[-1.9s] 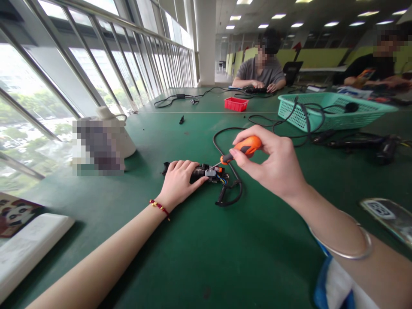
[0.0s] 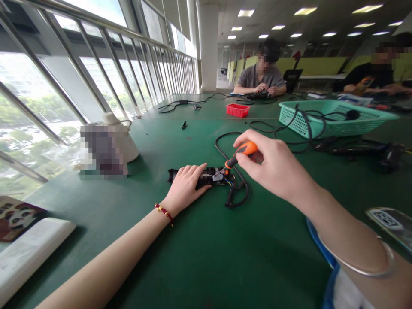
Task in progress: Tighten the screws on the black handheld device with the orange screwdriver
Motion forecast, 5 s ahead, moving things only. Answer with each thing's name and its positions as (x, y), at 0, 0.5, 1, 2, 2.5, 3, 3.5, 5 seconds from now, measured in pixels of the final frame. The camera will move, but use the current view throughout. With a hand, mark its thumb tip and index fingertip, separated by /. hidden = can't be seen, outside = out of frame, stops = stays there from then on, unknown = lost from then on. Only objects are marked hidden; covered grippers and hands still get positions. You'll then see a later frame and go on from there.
orange and black screwdriver: (238, 154) (245, 155) (242, 161) (254, 170) (248, 161) (246, 163) (245, 157) (250, 164)
right hand: (239, 156)/(237, 154) (241, 155)/(250, 153) (235, 165)/(258, 164) (251, 170)/(263, 172) (248, 163)/(253, 162) (251, 167)/(248, 151) (247, 160)/(243, 146) (245, 161)/(252, 167)

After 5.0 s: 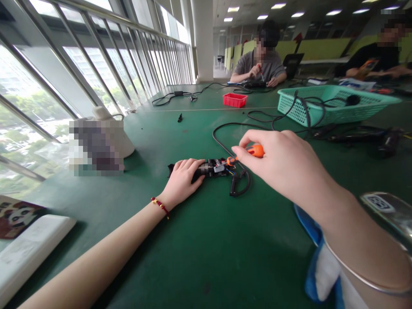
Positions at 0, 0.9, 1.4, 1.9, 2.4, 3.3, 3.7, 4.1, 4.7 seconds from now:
orange and black screwdriver: (243, 154) (241, 150) (239, 149) (238, 152) (244, 159) (253, 174) (254, 179) (253, 179) (256, 176)
right hand: (238, 151)/(245, 158) (240, 150)/(240, 144) (240, 154)/(238, 140) (239, 159)/(237, 143) (238, 157)/(241, 152) (253, 175)/(254, 171) (254, 185)/(256, 177) (255, 187)/(256, 175) (253, 182)/(261, 168)

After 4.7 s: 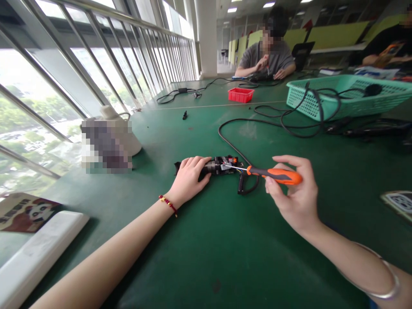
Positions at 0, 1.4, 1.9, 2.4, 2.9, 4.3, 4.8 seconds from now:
orange and black screwdriver: (267, 173) (261, 190) (258, 197) (272, 182) (271, 181) (271, 177) (271, 178)
right hand: (265, 179)/(274, 164) (258, 196)/(261, 183) (257, 201)/(257, 199) (273, 183)/(272, 185) (271, 183)/(270, 183) (269, 183)/(282, 167) (268, 184)/(281, 167)

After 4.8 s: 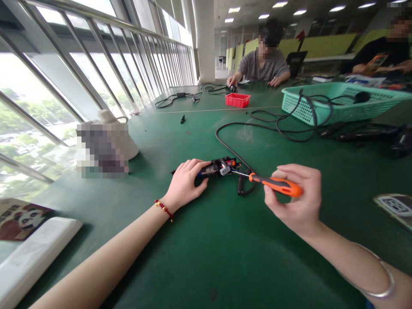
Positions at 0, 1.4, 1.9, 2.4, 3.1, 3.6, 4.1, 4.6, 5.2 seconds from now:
orange and black screwdriver: (268, 182) (266, 169) (267, 172) (266, 177) (266, 176) (265, 184) (265, 187) (236, 200) (236, 201)
black corded handheld device: (210, 169) (205, 171) (205, 171) (205, 171) (207, 169) (207, 169) (209, 173) (178, 163) (148, 156)
right hand: (265, 188)/(277, 172) (272, 177)/(282, 159) (270, 176)/(279, 159) (266, 180)/(273, 169) (269, 183)/(281, 166) (265, 185)/(268, 175) (263, 188)/(264, 189) (239, 214)/(231, 207) (241, 214)/(231, 206)

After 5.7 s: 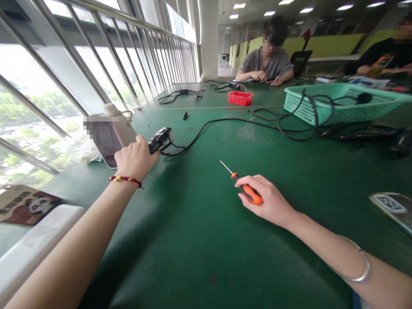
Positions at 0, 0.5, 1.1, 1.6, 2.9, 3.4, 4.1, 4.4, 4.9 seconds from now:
orange and black screwdriver: (243, 185) (262, 167) (249, 167) (257, 165) (241, 174) stops
black corded handheld device: (153, 146) (215, 171) (215, 171) (225, 162) (214, 164) stops
left hand: (162, 149)/(143, 147) (213, 178)/(210, 170) (165, 155)/(171, 147) (175, 160)/(178, 162) (214, 169)/(216, 168) (216, 177)/(218, 175) (218, 188)/(222, 186) (219, 185)/(219, 187) (213, 171)/(216, 170)
right hand: (242, 195)/(238, 191) (255, 178)/(254, 164) (246, 183)/(244, 163) (251, 178)/(252, 164) (238, 191)/(236, 176) (240, 191)/(235, 176) (243, 189)/(236, 175) stops

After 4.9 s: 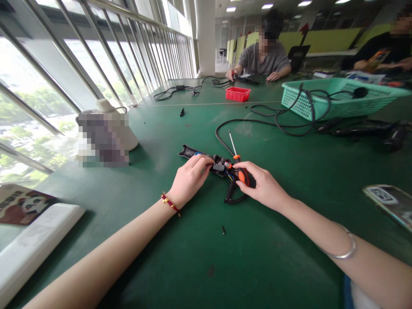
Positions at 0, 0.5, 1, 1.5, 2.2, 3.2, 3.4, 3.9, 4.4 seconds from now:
orange and black screwdriver: (240, 169) (240, 169) (240, 169) (240, 170) (243, 167) (238, 172) (237, 173) (237, 172) (252, 169)
left hand: (210, 166)/(214, 165) (213, 166)/(218, 165) (217, 173)/(222, 167) (232, 212)/(223, 215) (227, 200)/(229, 204) (212, 171)/(218, 170) (217, 170)/(220, 168) (218, 174)/(224, 172) (199, 166)/(206, 153)
right hand: (240, 183)/(234, 170) (240, 183)/(233, 170) (240, 183)/(234, 171) (240, 183)/(234, 170) (242, 182)/(237, 165) (239, 188)/(233, 171) (238, 189)/(232, 173) (238, 187)/(231, 171) (250, 174)/(253, 169)

